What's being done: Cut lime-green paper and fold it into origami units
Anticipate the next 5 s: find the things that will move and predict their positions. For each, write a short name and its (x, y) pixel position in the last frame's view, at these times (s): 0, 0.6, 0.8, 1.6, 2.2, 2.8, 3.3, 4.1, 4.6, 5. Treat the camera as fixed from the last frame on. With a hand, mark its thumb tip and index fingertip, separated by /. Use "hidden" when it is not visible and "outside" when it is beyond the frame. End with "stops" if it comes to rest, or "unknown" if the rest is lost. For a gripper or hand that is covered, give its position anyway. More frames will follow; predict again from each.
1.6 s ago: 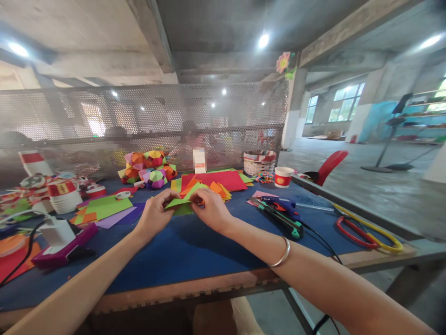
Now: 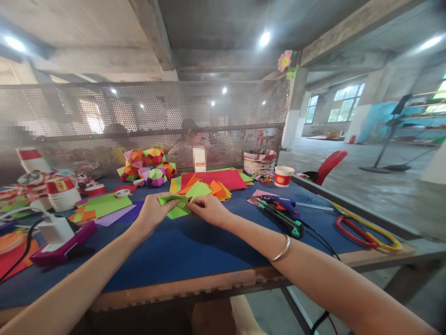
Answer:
lime-green folded origami unit: (175, 205) (175, 201) (174, 201) (177, 199) (176, 200) (177, 199) (178, 200) (191, 201) (193, 196) (188, 198)
left hand: (183, 201)/(182, 199) (188, 204)/(185, 198) (187, 205)/(182, 197) (176, 195)/(171, 187) (177, 195)/(171, 183) (181, 195)/(179, 199) (188, 206)/(186, 201) (196, 215)/(190, 217) (195, 207)/(190, 212) (194, 210)/(187, 215)
right hand: (185, 205)/(191, 217) (187, 203)/(194, 212) (186, 206)/(192, 213) (178, 213)/(187, 218) (180, 212)/(189, 217) (180, 212)/(188, 216) (181, 212)/(191, 217) (194, 201)/(195, 204) (197, 195)/(196, 196) (190, 197)/(195, 201)

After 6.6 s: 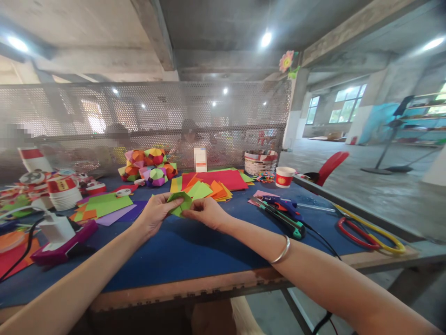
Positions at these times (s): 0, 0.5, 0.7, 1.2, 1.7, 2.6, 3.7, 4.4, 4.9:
left hand: (189, 202)/(186, 200) (187, 201)/(183, 196) (184, 198)/(182, 195) (188, 207)/(185, 202) (190, 206)/(189, 202) (194, 205)/(185, 206) (191, 210)/(187, 212) (186, 202)/(179, 211) (183, 202)/(179, 211)
right hand: (181, 214)/(194, 218) (182, 210)/(190, 213) (191, 201)/(187, 193) (184, 205)/(186, 207) (191, 202)/(190, 203) (187, 203)/(193, 212) (188, 203)/(193, 212) (196, 204)/(197, 209) (197, 201)/(195, 203)

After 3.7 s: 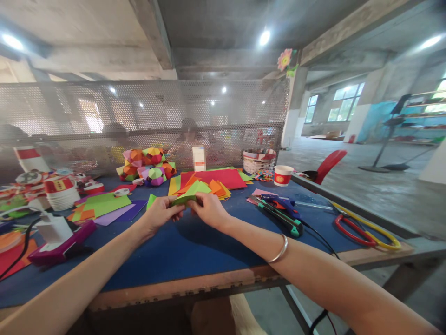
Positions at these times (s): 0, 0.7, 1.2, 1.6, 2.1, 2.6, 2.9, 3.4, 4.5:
left hand: (190, 208)/(186, 210) (184, 201)/(178, 210) (182, 201)/(178, 210) (189, 204)/(182, 209) (186, 198)/(186, 205) (185, 203)/(182, 207) stops
right hand: (186, 202)/(192, 211) (194, 203)/(195, 208) (195, 200)/(194, 202) (190, 202)/(189, 206) stops

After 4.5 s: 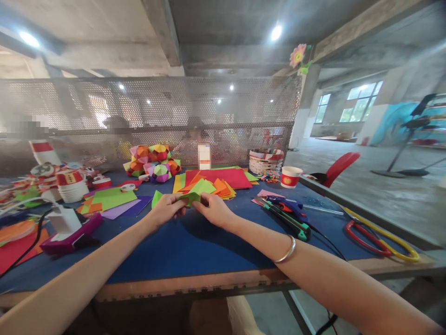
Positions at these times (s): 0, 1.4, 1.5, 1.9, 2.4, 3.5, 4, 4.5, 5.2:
lime-green folded origami unit: (190, 198) (188, 198) (188, 199) (191, 207) (192, 207) (192, 207) (163, 199) (159, 195) (159, 195)
left hand: (191, 201)/(189, 208) (192, 202)/(189, 205) (190, 202)/(190, 205) (188, 209)/(189, 213) (189, 202)/(186, 207) (191, 201)/(183, 206) (160, 191)/(156, 196) (157, 196)/(154, 187) (197, 193)/(193, 190)

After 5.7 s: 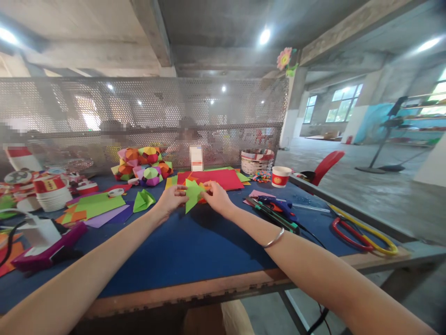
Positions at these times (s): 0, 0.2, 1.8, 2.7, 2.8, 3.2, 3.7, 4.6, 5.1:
creased lime-green paper square: (193, 195) (188, 193) (192, 189) (176, 201) (179, 199) (183, 200) (184, 199) (189, 199) (197, 190)
left hand: (191, 198)/(187, 190) (190, 199)/(183, 189) (190, 192)/(188, 187) (183, 190)/(183, 192) (187, 191)/(186, 194) (192, 192)/(192, 196) (194, 195)/(194, 198) (199, 199)/(193, 206) (197, 199)/(191, 206)
right hand: (201, 193)/(202, 186) (190, 197)/(192, 199) unknown

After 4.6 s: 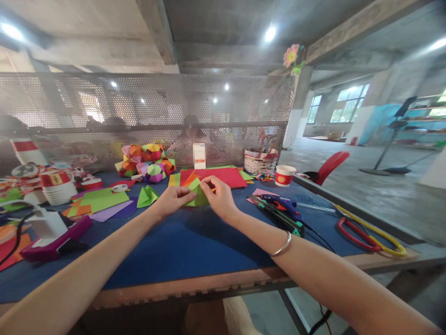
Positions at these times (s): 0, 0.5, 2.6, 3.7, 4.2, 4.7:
creased lime-green paper square: (197, 194) (203, 185) (190, 198) (190, 189) stops
left hand: (202, 196)/(196, 203) (200, 195)/(194, 202) (200, 199)/(190, 202) (194, 186)/(191, 186) (192, 185)/(187, 184) unknown
right hand: (201, 183)/(200, 187) (217, 173)/(216, 175) (196, 187)/(196, 189) (192, 186)/(198, 198) (197, 181)/(201, 191) (200, 178)/(203, 192)

